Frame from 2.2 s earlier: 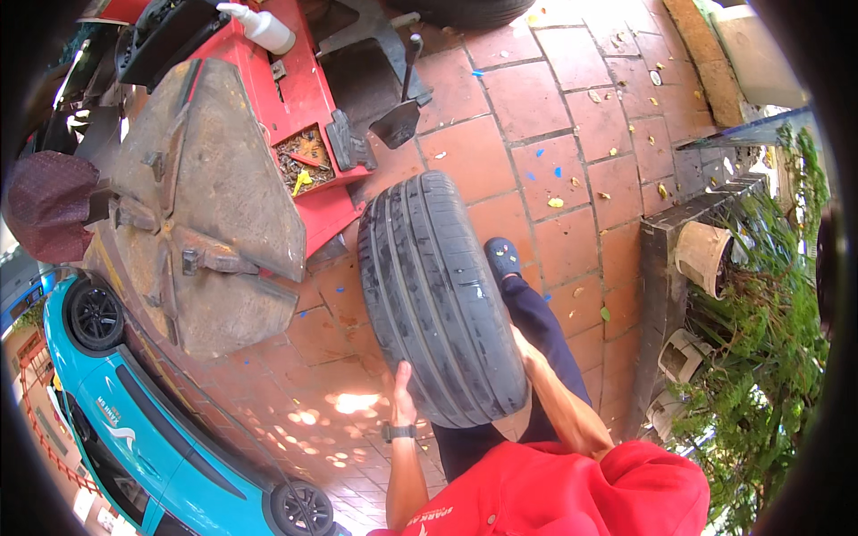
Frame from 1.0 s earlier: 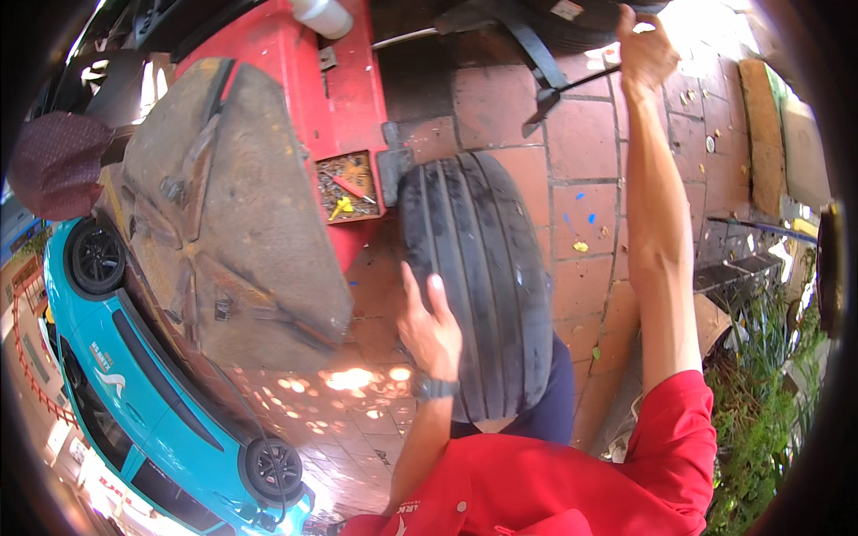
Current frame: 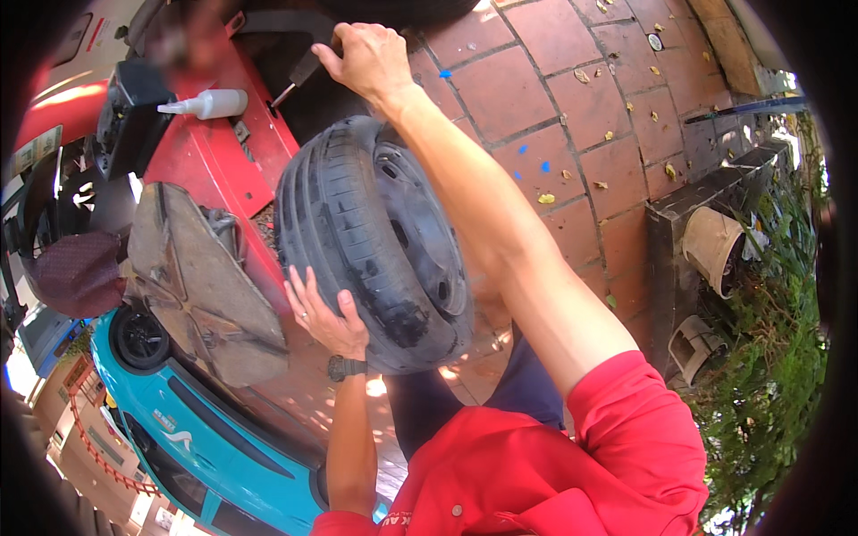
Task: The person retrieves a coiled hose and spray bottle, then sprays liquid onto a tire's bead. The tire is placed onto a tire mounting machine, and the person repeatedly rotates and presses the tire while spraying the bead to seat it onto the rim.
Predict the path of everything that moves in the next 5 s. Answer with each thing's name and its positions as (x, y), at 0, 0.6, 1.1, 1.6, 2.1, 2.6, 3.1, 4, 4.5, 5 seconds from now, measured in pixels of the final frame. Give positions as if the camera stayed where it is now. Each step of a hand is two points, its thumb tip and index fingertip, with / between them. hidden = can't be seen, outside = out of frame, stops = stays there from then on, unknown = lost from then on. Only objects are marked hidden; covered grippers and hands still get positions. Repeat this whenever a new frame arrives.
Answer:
black tire on steel rim: (373, 244) (372, 248) (372, 252) (374, 251) (376, 247) (369, 257) (358, 255) (370, 275) (411, 323) (435, 331)
bead breaker arm with blade and lever: (382, 118) (403, 113) (401, 118) (395, 126) (392, 125) (395, 104) (389, 116) (399, 102) (350, 163) (350, 163)
right hand: (316, 50)/(341, 46) (330, 63)/(357, 64) (333, 71)/(358, 67) (334, 77)/(355, 70) (329, 77)/(351, 74) (303, 86)/(320, 95) (284, 95)/(302, 98) (328, 29)/(355, 33) (489, 315)/(481, 320) (495, 375)/(479, 364)

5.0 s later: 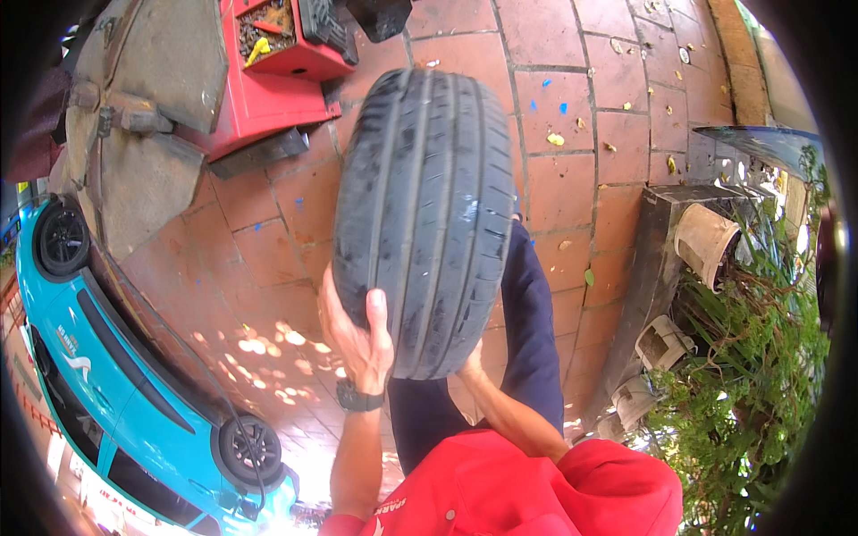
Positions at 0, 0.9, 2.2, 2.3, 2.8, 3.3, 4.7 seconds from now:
black tire on steel rim: (424, 221) (449, 196) (429, 215) (433, 213) (458, 174) (417, 162) (389, 70)
bead breaker arm with blade and lever: (382, 11) (382, 11) (382, 11) (382, 11) (382, 11) (382, 11) outside
left hand: (378, 291)/(331, 265) (389, 282)/(385, 261) (364, 281)/(388, 251) (371, 271)/(398, 247) (393, 335)/(414, 280) (352, 266)/(376, 236) (352, 109)/(312, 122)
right hand: (480, 313)/(455, 300) (645, 264)/(631, 268) (469, 158)/(466, 177) (477, 136)/(474, 150) (587, 230)/(554, 227) (526, 175)/(504, 178) unknown

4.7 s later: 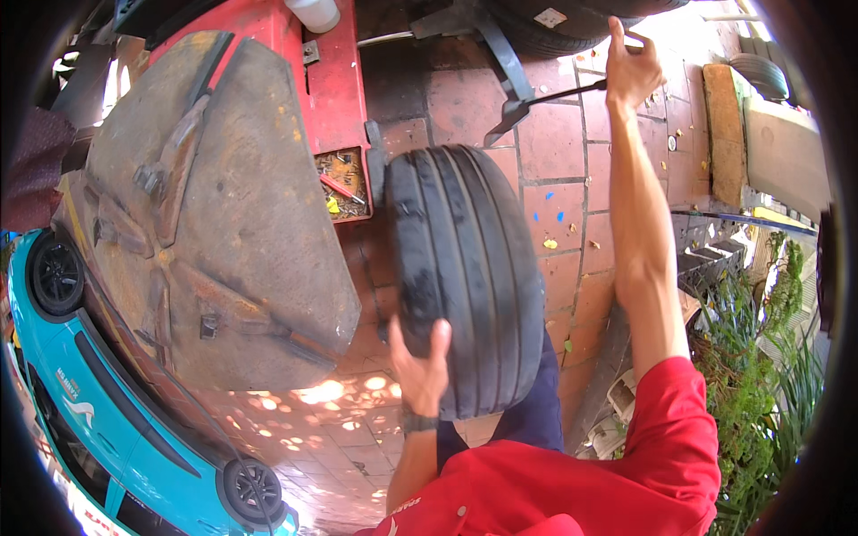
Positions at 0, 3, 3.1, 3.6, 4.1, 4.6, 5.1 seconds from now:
black tire on steel rim: (464, 279) hidden (489, 264) (487, 261) (491, 267) (493, 260) (453, 247)
bead breaker arm with blade and lever: (520, 105) (497, 118) stops
right hand: (605, 16)/(621, 35) (748, 499)/(752, 473) (747, 474)/(740, 446) (674, 200)/(634, 190) (485, 301)/(514, 282) (483, 306)/(508, 285) (411, 66)/(436, 48)

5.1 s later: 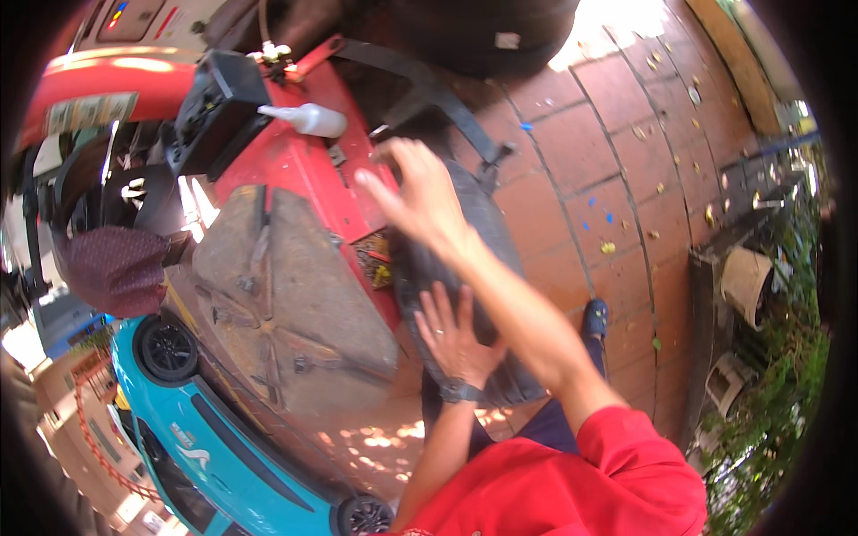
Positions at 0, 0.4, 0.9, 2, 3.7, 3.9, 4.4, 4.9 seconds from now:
black tire on steel rim: (463, 288) (459, 284) (457, 296) (496, 286) (456, 288) (455, 282) (460, 293) (490, 297)
white spray bottle: (312, 119) (308, 121) (455, 175) (552, 203) (320, 113) (318, 120) (313, 126) (313, 126)
left hand: (508, 324)/(465, 284) (508, 318)/(483, 288) (513, 316)/(471, 284) (496, 321)/(449, 288) (514, 327)/(501, 297) (513, 326)/(501, 293) (509, 311)/(468, 283) (490, 310)/(449, 280)
right hand: (368, 184)/(382, 161) (283, 123)/(295, 105) (483, 148)/(476, 10) (467, 190)/(483, 196) (296, 98)/(303, 78) (288, 114)/(303, 76) (467, 131)/(487, 124) (464, 116)/(463, 134)

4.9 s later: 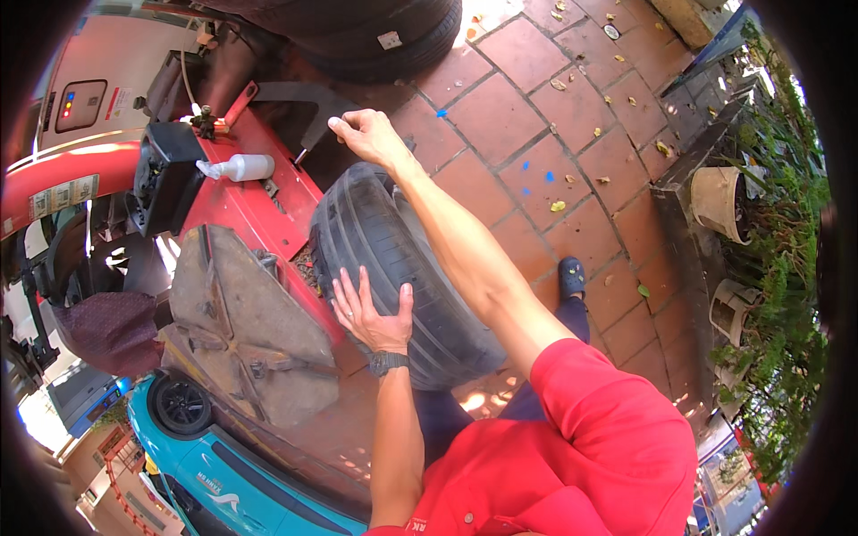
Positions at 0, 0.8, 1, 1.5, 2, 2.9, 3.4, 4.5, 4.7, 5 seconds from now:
left hand: (408, 287)/(361, 268) (401, 273)/(355, 253) (403, 274)/(356, 254) (397, 277)/(351, 257) (389, 280)/(346, 260) unknown
right hand: (332, 122)/(343, 137) (343, 113)/(355, 114) (413, 169)/(435, 151) (419, 280)/(434, 273) (398, 290)/(460, 248) unknown

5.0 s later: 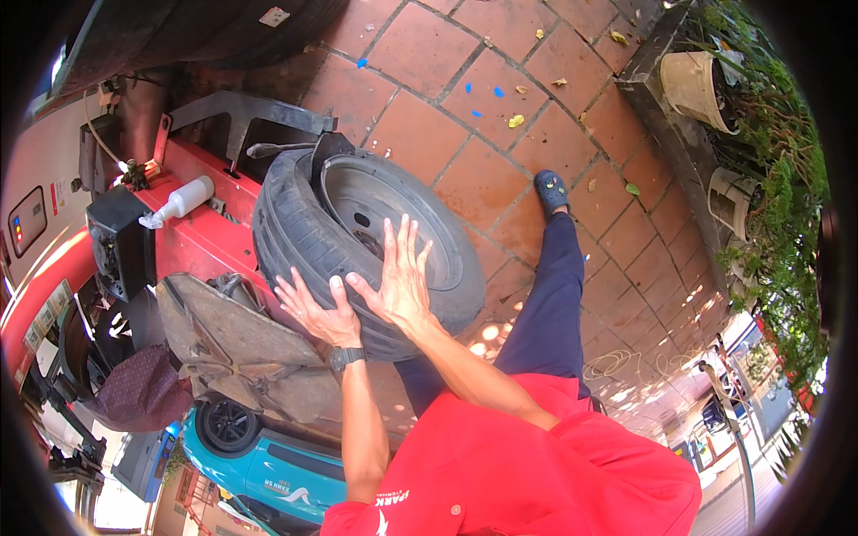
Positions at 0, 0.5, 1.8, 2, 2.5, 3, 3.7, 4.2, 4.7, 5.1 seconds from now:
black tire on steel rim: (366, 252) (365, 253) (348, 246) (356, 243) (391, 257) (420, 262) (440, 300) (429, 302) (429, 289) (410, 274)
bead breaker arm with blade and lever: (326, 134) (326, 134) (309, 133) (311, 125) (321, 106) (311, 166) (311, 166) (311, 166) (311, 166) (324, 119)
left hand: (335, 277)/(290, 268) (335, 276)/(291, 267) (374, 334)/(369, 326) (388, 343)/(381, 331) (443, 366)/(421, 356) (453, 377)/(436, 355) (411, 364)/(414, 337) (411, 351)/(389, 341) (479, 374)/(441, 361) (455, 359)/(412, 357)

